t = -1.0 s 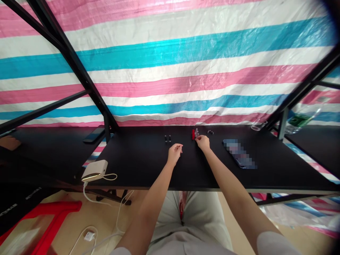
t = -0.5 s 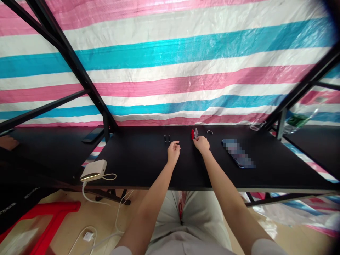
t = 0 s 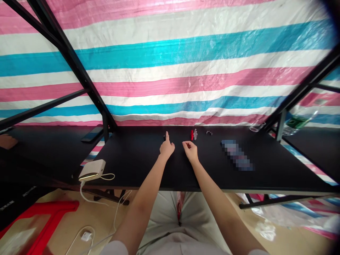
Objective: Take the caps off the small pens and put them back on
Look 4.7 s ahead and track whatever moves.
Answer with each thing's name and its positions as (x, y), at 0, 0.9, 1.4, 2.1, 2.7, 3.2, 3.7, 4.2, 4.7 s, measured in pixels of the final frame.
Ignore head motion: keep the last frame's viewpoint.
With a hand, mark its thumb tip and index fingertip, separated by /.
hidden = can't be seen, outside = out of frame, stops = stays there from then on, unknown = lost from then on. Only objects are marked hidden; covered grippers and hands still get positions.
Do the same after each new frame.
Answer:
small grey pen with black end: (173, 142) (181, 145) (181, 146) (180, 145) (178, 148) (177, 147) (189, 144) (195, 140) (196, 140)
black pen cap: (171, 140) (178, 146) (178, 147) (172, 146) (175, 147) (176, 144) (188, 143) (192, 141) (193, 140)
left hand: (173, 144)/(167, 134) (178, 146)/(179, 144) (177, 146)/(177, 144) (169, 142)/(171, 145) (175, 145)/(175, 147) (174, 144)/(174, 148) (177, 147)/(177, 148) stops
right hand: (184, 143)/(183, 144) (184, 143)/(184, 146) (184, 144)/(182, 145) (184, 144)/(183, 148) (177, 149)/(176, 148) (177, 150)/(177, 151) (187, 145)/(189, 146) (192, 142)/(193, 143) (196, 143)/(195, 141)

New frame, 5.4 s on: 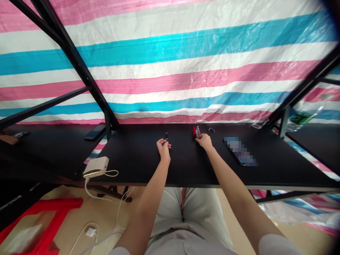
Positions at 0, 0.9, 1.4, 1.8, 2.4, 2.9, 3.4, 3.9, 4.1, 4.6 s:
small grey pen with black end: (167, 137) (171, 140) (178, 142) (178, 145) (178, 144) (197, 142) (199, 140) stops
black pen cap: (166, 135) (169, 138) (174, 140) (174, 143) (172, 143) (176, 141) (193, 139) (194, 138) (195, 139) (183, 141)
left hand: (167, 142)/(163, 139) (172, 139)/(170, 139) (176, 142)/(176, 140) (174, 141)/(174, 141) (171, 140)/(171, 141) (178, 142)/(176, 141) (196, 141)/(195, 140) (195, 142)/(195, 138) (195, 142)/(197, 137) (184, 142)/(185, 141)
right hand: (196, 139)/(198, 138) (181, 141)/(179, 141) (182, 143)/(180, 144) (181, 145)/(178, 145) (179, 146)/(178, 143) (196, 143)/(196, 143) (198, 141)/(199, 141) stops

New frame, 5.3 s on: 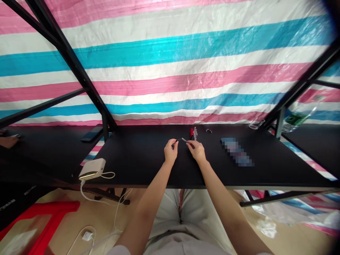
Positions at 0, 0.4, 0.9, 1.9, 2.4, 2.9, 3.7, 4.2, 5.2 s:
small grey pen with black end: (186, 141) (185, 141) (186, 141) (187, 142) (183, 142) (169, 139) hidden hidden (165, 139)
black pen cap: (176, 142) (175, 141) (182, 140) (185, 139) (180, 140) (170, 136) (165, 136) stops
left hand: (177, 143)/(177, 141) (176, 142)/(175, 139) (182, 147)/(182, 137) (183, 150)/(184, 137) (180, 143)/(179, 139) (173, 138)/(172, 138) (166, 140)/(165, 140) (179, 139)/(179, 137) (183, 143)/(182, 142)

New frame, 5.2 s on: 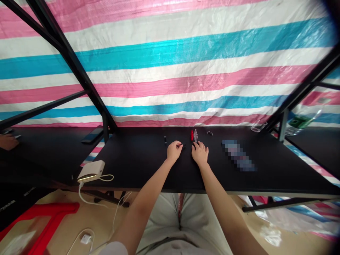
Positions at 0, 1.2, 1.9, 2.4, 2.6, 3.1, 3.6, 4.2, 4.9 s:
small grey pen with black end: (195, 140) (183, 144) (183, 144) (176, 142) (173, 140) (168, 141) stops
black pen cap: (180, 145) (171, 144) (179, 142) (174, 138) (172, 137) (168, 138) stops
red pen cap: (192, 137) (192, 137) (192, 137) (192, 137) (192, 137) (192, 137) (192, 137) (191, 137) (186, 141)
left hand: (182, 146)/(182, 145) (173, 145)/(172, 143) (180, 151)/(176, 139) (175, 149)/(173, 137) (164, 147)/(161, 139) (162, 148)/(161, 142) (162, 148)/(162, 143) (190, 146)/(193, 135) (186, 142)/(186, 141)
right hand: (193, 147)/(193, 143) (187, 147)/(186, 146) (183, 147)/(182, 142) (175, 142)/(175, 142) (172, 142)/(173, 141) (168, 143)/(169, 143) (174, 143)/(173, 142) (197, 142)/(196, 142) (193, 145)/(193, 142)

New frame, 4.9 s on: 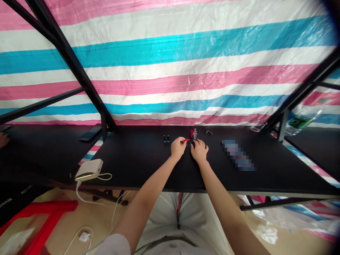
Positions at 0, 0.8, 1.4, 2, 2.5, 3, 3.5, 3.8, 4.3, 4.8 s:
red pen cap: (186, 140) (176, 142) (176, 142) (182, 143) (175, 138) (172, 138) stops
small grey pen with black end: (195, 136) (194, 138) (183, 143) (185, 146) (176, 142) (172, 142) stops
left hand: (186, 142)/(186, 140) (175, 145)/(173, 144) (174, 144)/(172, 143) (181, 151)/(179, 139) (168, 147)/(167, 141) (167, 147)/(166, 143) (167, 148)/(167, 143) (167, 148)/(167, 144) (191, 143)/(192, 132) (190, 138)/(191, 138)
right hand: (192, 145)/(193, 141) (190, 143)/(192, 141) (186, 146)/(184, 144) (184, 147)/(183, 143) (176, 142)/(176, 142) (171, 142)/(172, 142) (171, 142)/(173, 141) (178, 142)/(178, 142) (195, 141)/(194, 140) (195, 141)/(194, 140)

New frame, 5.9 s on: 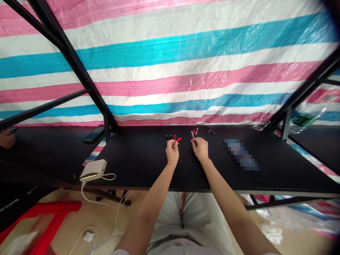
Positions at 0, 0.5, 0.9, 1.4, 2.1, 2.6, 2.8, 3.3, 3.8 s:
small grey pen with black end: (193, 137) (185, 141) (185, 140) (188, 144) (179, 141) stops
red pen cap: (194, 132) (194, 132) (194, 132) (194, 132) (194, 132) (194, 132) (194, 132) (192, 131) (185, 143)
small grey pen with black end: (197, 131) (197, 131) (197, 131) (197, 131) (197, 131) (197, 131) (197, 131) (195, 133) (188, 145)
left hand: (176, 143)/(176, 142) (176, 143)/(175, 141) (182, 146)/(177, 135) (184, 149)/(184, 138) (170, 145)/(170, 141) (170, 146)/(171, 142) (171, 146)/(172, 142) (172, 146)/(173, 142) (181, 150)/(184, 140)
right hand: (193, 142)/(192, 141) (188, 144)/(186, 139) (188, 144)/(187, 138) (188, 144)/(187, 140) (178, 141)/(179, 141) (185, 137)/(187, 139) (196, 135)/(199, 134) (191, 134)/(192, 134) (186, 145)/(187, 146)

